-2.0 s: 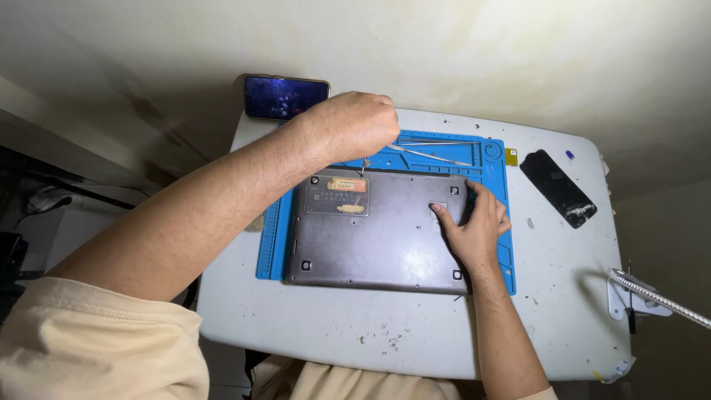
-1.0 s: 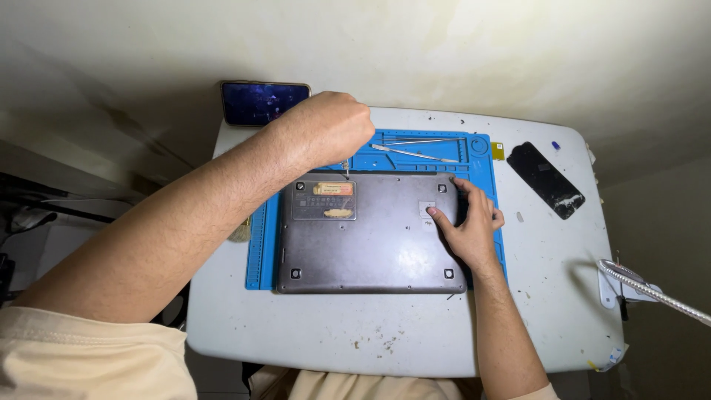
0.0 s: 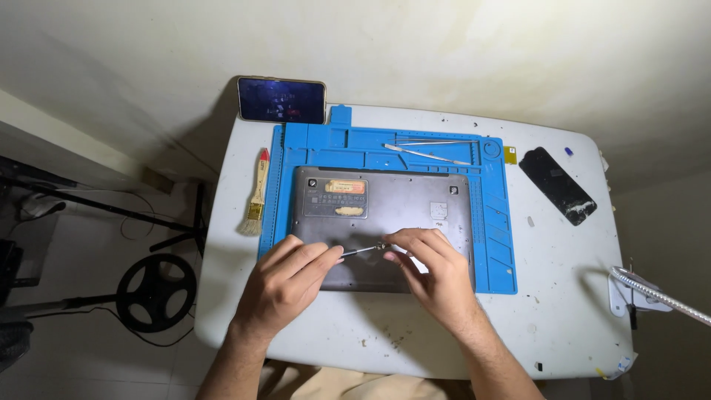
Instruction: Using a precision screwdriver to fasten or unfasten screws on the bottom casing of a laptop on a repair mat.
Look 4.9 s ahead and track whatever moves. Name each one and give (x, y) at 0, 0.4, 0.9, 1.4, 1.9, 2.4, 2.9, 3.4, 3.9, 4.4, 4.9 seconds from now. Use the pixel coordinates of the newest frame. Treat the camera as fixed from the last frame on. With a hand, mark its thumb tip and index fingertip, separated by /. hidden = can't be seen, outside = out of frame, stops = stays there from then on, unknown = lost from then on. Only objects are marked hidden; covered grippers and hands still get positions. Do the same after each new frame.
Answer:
precision screwdriver with black and blue handle: (349, 253) (358, 274) (333, 280) (348, 285) (333, 288) (324, 279) (322, 232) (342, 185) (347, 186) (346, 186) (353, 216)
left hand: (332, 253)/(339, 250) (333, 269)/(346, 271) (315, 290)/(310, 279) (327, 291)/(324, 284) (314, 292)/(309, 290) (304, 282)/(303, 272) (313, 226)/(299, 221) (360, 175)/(342, 171) (360, 180)/(345, 175) (361, 181)/(344, 179) (346, 206)/(358, 195)
right hand: (387, 255)/(386, 240) (390, 271)/(387, 267) (424, 269)/(426, 270) (421, 275)/(422, 276) (400, 280)/(404, 279) (386, 272)/(386, 272) (355, 244)/(359, 239) (349, 221)/(350, 217) (352, 218)/(353, 213) (351, 217)/(353, 214) (359, 227)/(361, 217)

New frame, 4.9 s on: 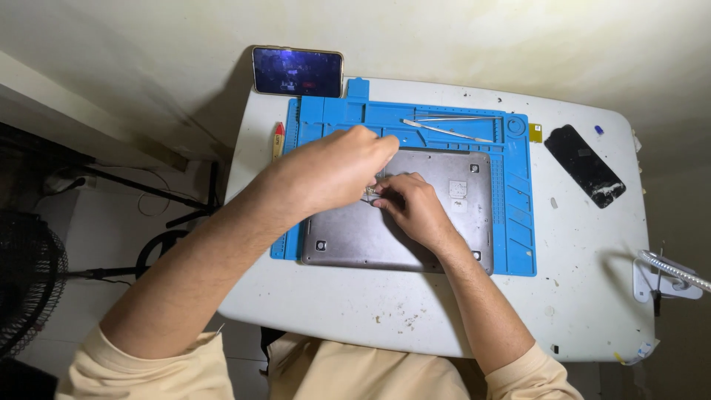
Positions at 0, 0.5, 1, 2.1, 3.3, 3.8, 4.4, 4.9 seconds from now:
precision screwdriver with black and blue handle: (370, 189) hidden hidden (374, 198) hidden hidden hidden (380, 158)
left hand: (364, 178)/(377, 166) (395, 169)/(378, 182) (394, 174)/(373, 181) (393, 172)/(373, 178) (391, 168)/(371, 180) (386, 179)/(377, 199) (378, 172)/(365, 190) (364, 144)/(342, 157)
right hand: (375, 201)/(378, 191) (381, 226)/(378, 207) (385, 224)/(379, 207) (385, 225)/(380, 205) (385, 226)/(378, 205) (384, 227)/(380, 210) (384, 226)/(377, 205) (400, 217)/(399, 198)

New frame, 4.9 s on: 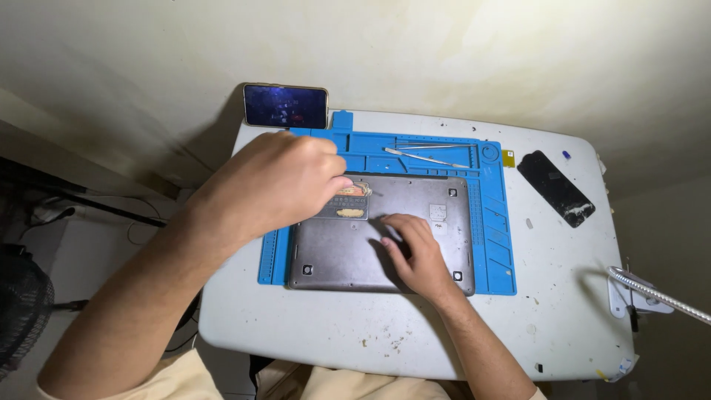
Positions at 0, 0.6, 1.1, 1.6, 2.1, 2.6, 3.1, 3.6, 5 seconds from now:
precision screwdriver with black and blue handle: (355, 184) (354, 248) (350, 255) (360, 277) (360, 276) (358, 274) (365, 253) (380, 222) (421, 223)
left hand: (340, 172)/(321, 184) (345, 253)/(345, 252) (326, 259)/(323, 265) (340, 277)/(337, 281) (340, 275)/(338, 282) (337, 275)/(334, 281) (350, 261)/(342, 256) (372, 219)/(343, 218) (439, 189)/(433, 190)
right hand: (381, 240)/(379, 222) (396, 246)/(392, 239) (446, 251)/(443, 251) (433, 262)/(435, 262) (430, 263)/(433, 263) (424, 262)/(426, 260) (428, 241)/(425, 237) (420, 238)/(424, 223) (420, 224)/(422, 221)

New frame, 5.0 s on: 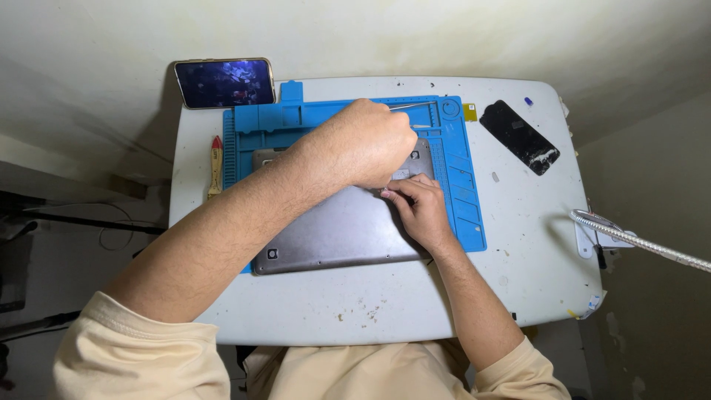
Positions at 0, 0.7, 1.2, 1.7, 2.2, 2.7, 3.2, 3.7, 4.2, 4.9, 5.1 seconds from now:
precision screwdriver with black and blue handle: (381, 190) (382, 194) (381, 195) (334, 241) hidden hidden hidden hidden hidden hidden hidden
left hand: (392, 152)/(386, 154) (400, 154)/(396, 166) (407, 159)/(398, 177) (407, 158)/(397, 175) (411, 161)/(403, 177) (406, 182)/(403, 180) (407, 168)/(420, 174) (407, 166)/(428, 165) (402, 165)/(425, 165) (406, 174)/(428, 176) (399, 175)/(422, 181)
right hand: (383, 191)/(385, 189) (382, 193)/(383, 191) (388, 198)/(399, 185) (386, 198)/(405, 187) (388, 198)/(400, 187) (397, 187)/(395, 190) (391, 188)/(415, 146) (379, 183)/(412, 140) (384, 180)/(421, 138) (395, 177)/(405, 149) (400, 177)/(415, 151)

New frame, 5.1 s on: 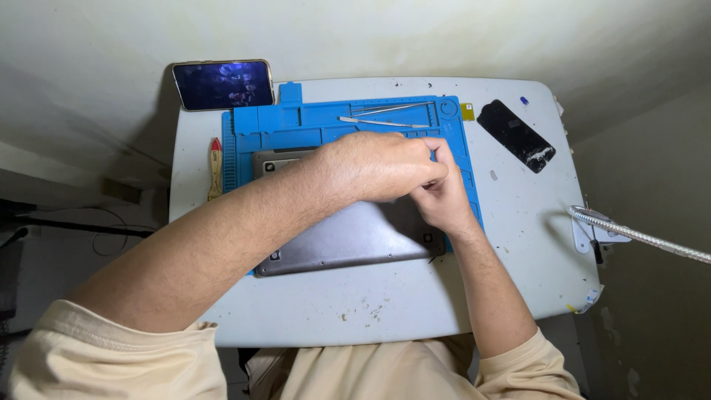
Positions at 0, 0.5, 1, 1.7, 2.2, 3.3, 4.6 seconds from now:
precision screwdriver with black and blue handle: hidden (400, 182) (351, 222) (342, 231) (338, 230) (344, 230) hidden
left hand: (403, 174)/(425, 180) (394, 181)/(388, 179) (339, 232)/(337, 230) (330, 240)/(329, 232) (303, 242)/(296, 234) (314, 246)/(301, 235) (466, 166)/(505, 140)
right hand: (402, 176)/(416, 150) (416, 183)/(414, 167) (391, 221)/(393, 213) (396, 218)/(385, 221) (421, 206)/(421, 203) (417, 206)/(415, 207) (440, 194)/(441, 191)

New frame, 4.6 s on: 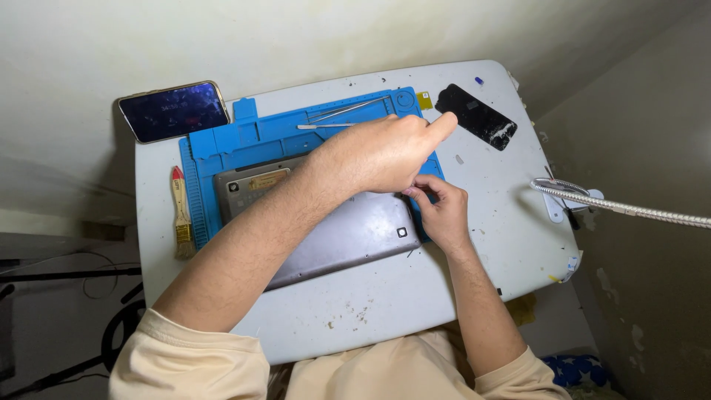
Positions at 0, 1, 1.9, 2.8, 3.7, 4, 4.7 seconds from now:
precision screwdriver with black and blue handle: hidden hidden hidden (445, 181) (449, 183) (444, 181) (330, 229)
left hand: (416, 159)/(449, 127) (407, 176)/(449, 153) (435, 183)/(468, 181) (430, 168)/(446, 159) (435, 179)/(459, 177) (427, 175)/(453, 173) (308, 239)/(318, 239)
right hand: (407, 188)/(407, 184) (402, 195)/(405, 186) (427, 178)/(432, 159) (408, 178)/(441, 152) (422, 173)/(442, 149) (420, 175)/(440, 157) (357, 220)/(355, 223)

